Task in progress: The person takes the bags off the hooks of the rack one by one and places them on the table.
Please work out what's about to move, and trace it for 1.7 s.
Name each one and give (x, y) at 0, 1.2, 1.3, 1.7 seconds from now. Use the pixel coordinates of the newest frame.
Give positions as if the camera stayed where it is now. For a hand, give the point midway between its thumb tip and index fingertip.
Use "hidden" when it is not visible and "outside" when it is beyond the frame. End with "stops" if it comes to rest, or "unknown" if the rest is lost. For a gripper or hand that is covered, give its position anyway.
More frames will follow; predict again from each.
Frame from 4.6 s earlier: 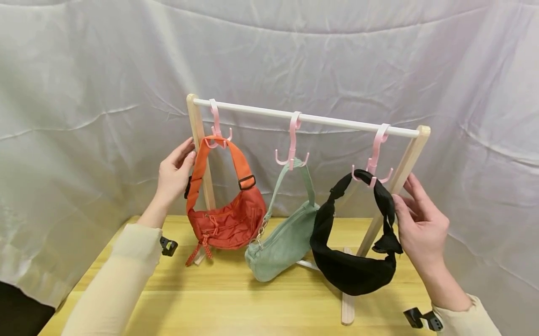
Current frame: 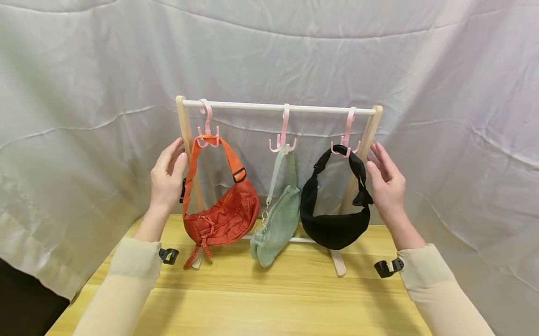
left hand: (185, 147) (194, 145) (195, 143) (200, 134)
right hand: (374, 153) (331, 159) (324, 159) (300, 159)

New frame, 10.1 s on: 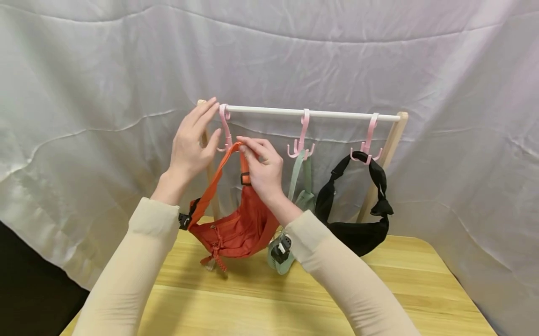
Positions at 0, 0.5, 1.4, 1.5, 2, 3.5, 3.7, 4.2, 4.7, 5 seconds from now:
red bag with orange strap: (237, 231) (239, 239) (239, 249) (238, 250) (244, 251) (238, 253) (235, 256) (235, 262) stops
left hand: (220, 117) (205, 140) (197, 196) (198, 205) (203, 226) (194, 235) (193, 236) (187, 235) (185, 231) (187, 229)
right hand: (240, 142) (245, 146) (261, 156) (262, 157) (269, 158) (276, 168) (272, 175) (270, 194) (277, 217) (282, 232)

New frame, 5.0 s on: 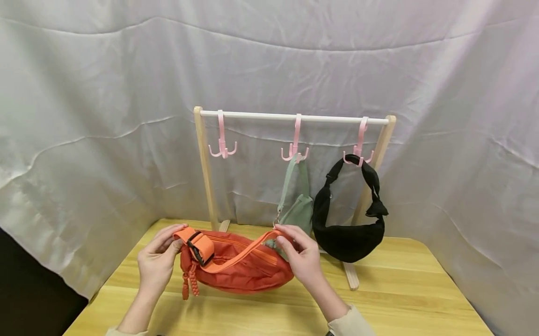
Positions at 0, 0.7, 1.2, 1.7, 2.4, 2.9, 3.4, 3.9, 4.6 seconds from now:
red bag with orange strap: (236, 265) (234, 268) (233, 269) (231, 269) (225, 280) (213, 294) (197, 296) (182, 297) (172, 290)
left hand: (185, 232) (187, 235) (187, 235) (188, 236) (176, 243) (159, 254) (144, 254) (135, 250) (134, 245)
right hand: (278, 233) (288, 254) (280, 270) (275, 275) (276, 270) (267, 278) (248, 279) (232, 275) (219, 268)

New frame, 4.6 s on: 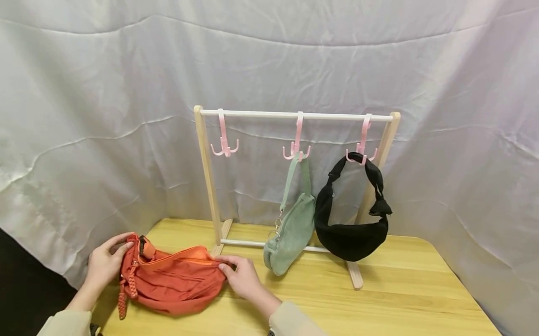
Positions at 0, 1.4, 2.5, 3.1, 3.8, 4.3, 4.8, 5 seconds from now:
left hand: (134, 238) (136, 249) (136, 247) (144, 248) (166, 247) (188, 253) (217, 257) (229, 257)
right hand: (218, 261) (208, 274) (214, 270) (219, 266) (231, 269) (245, 272) (262, 267) (271, 260)

